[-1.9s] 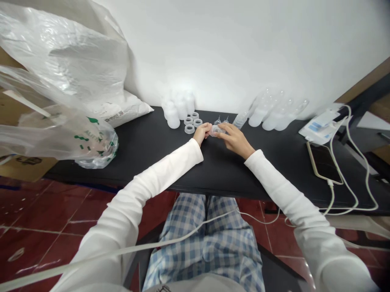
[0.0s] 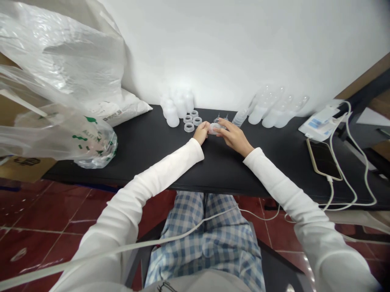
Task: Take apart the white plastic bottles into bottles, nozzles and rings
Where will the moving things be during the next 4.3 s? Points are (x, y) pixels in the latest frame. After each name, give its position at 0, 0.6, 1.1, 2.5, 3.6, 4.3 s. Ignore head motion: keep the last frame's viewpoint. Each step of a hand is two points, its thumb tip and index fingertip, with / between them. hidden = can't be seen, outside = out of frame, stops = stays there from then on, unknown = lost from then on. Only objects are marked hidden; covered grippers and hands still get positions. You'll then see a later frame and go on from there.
clear bottle cap: (219, 129) (228, 128) (225, 126) (227, 130) (219, 130) (219, 131)
white plastic ring: (213, 129) (224, 128) (220, 126) (224, 131) (212, 130) (213, 131)
left hand: (213, 118)/(208, 128) (226, 133)/(222, 123) (220, 125)/(215, 129) (227, 134)/(224, 135) unknown
right hand: (218, 133)/(213, 130) (234, 118)/(231, 130) (223, 124)/(227, 128) (232, 119)/(227, 135) (223, 134)/(213, 134) (217, 132)/(217, 129)

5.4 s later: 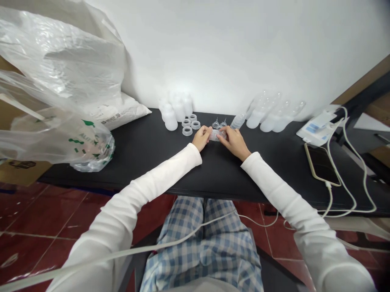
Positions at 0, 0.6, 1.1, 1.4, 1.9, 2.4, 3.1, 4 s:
clear bottle cap: (220, 135) (237, 124) (259, 120) (254, 124) (243, 130) stops
clear pointed nozzle: hidden (214, 133) (215, 134) (215, 133) (215, 134) (215, 132) (223, 133) (238, 127)
left hand: (211, 126)/(208, 134) (206, 125)/(203, 131) (207, 126)/(204, 131) (208, 125)/(204, 131) (206, 127)/(204, 132) (208, 124)/(205, 131) (221, 134)/(217, 127) (217, 130)/(211, 133)
right hand: (217, 136)/(217, 131) (235, 125)/(236, 117) (252, 117)/(265, 108) (246, 123)/(253, 117) (238, 132)/(244, 126) (239, 125)/(249, 118) (219, 136)/(226, 134) (235, 128)/(234, 124)

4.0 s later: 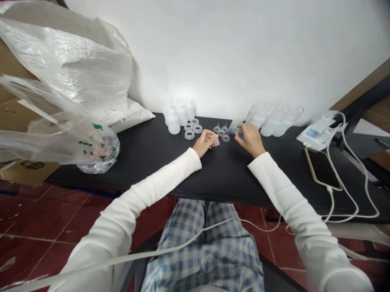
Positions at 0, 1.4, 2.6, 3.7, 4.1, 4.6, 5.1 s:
white plastic ring: (216, 141) (182, 135) stops
clear pointed nozzle: (239, 131) (233, 134) (232, 137) (232, 137) (232, 137) hidden hidden
white plastic bottle: (257, 121) (257, 121) (257, 121) (229, 135) (218, 129) (208, 130) (209, 134)
clear bottle cap: (267, 106) (267, 106) (267, 106) (246, 123) (239, 127) (230, 134) (229, 137)
white plastic ring: hidden hidden hidden (240, 126) (232, 127) (223, 133) (223, 136)
left hand: (218, 134)/(212, 136) (182, 139)/(180, 136) (217, 137)/(219, 137) (228, 147)/(226, 129) (217, 131)/(213, 123) (205, 120)/(204, 125) (202, 120)/(204, 125)
right hand: (236, 133)/(235, 128) (232, 132)/(233, 130) (257, 121)/(261, 107) (241, 126)/(249, 116) (249, 121)/(237, 129) (227, 132)/(225, 136) (229, 138)/(224, 137)

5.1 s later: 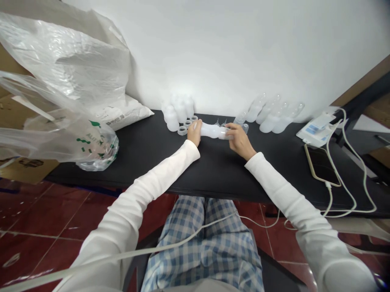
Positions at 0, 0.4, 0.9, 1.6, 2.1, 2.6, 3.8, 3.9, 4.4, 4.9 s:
white plastic bottle: (208, 131) (209, 130) (212, 130) (206, 106) (203, 104) hidden (200, 108) stops
clear bottle cap: (229, 134) (230, 135) (239, 132) (241, 129) (238, 129) (237, 129) (227, 133) (225, 134) (228, 132) (224, 132)
white plastic ring: (222, 133) (223, 135) (233, 131) (235, 125) (233, 126) (231, 126) (220, 132) (219, 133) (221, 130) (218, 132)
left hand: (201, 117)/(203, 122) (203, 118)/(204, 123) (206, 117)/(207, 126) (209, 114)/(203, 104) (207, 113)/(204, 109) unknown
right hand: (229, 135)/(224, 133) (225, 135)/(223, 131) (235, 134)/(234, 135) (232, 132)/(242, 124) (230, 133)/(237, 123) (228, 133)/(236, 123) (220, 134)/(226, 136) (217, 138)/(221, 133) (223, 137)/(225, 131) (219, 137)/(223, 134)

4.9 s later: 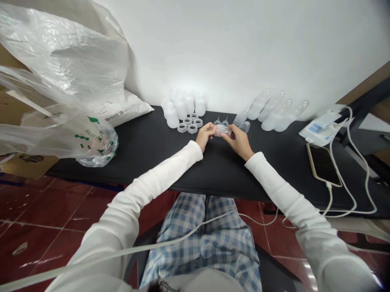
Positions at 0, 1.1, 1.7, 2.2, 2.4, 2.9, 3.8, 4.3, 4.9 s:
clear bottle cap: (225, 130) (223, 131) (253, 115) (246, 124) stops
white plastic ring: (218, 130) (216, 132) (213, 133) (213, 133) (214, 133) (220, 131) (218, 134) (206, 125) (207, 126)
clear pointed nozzle: hidden hidden (213, 133) (214, 133) (215, 133) (223, 131) (223, 135) (222, 135) (225, 135)
left hand: (218, 127)/(212, 132) (217, 123)/(210, 132) (214, 125)/(211, 130) (212, 126)/(212, 130) (213, 125)/(213, 130) (220, 129)/(217, 132) (222, 124)/(217, 132) (202, 114)/(210, 127) (203, 114)/(211, 127)
right hand: (220, 134)/(224, 132) (224, 137)/(216, 131) (245, 121)/(255, 107) (243, 125)/(247, 120) (244, 122)/(248, 117) (221, 137)/(222, 130) (220, 137)/(221, 135) (222, 139)/(218, 135) (224, 138)/(223, 132)

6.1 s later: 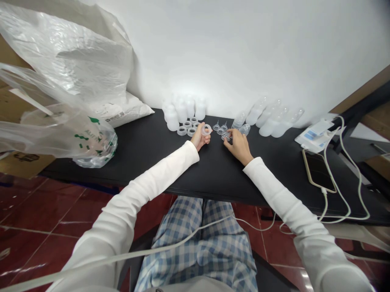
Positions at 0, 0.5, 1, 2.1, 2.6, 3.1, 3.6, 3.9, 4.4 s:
white plastic ring: (207, 130) (207, 130) (213, 133) stops
left hand: (203, 119)/(211, 131) (206, 121)/(210, 130) (213, 131)/(208, 128) stops
right hand: (225, 138)/(226, 133) (228, 140)/(227, 131) (225, 136)/(223, 134) (237, 135)/(233, 136) (234, 136)/(230, 133) (231, 132)/(224, 133) (235, 131)/(232, 136) (232, 132)/(233, 135) (228, 135)/(232, 135)

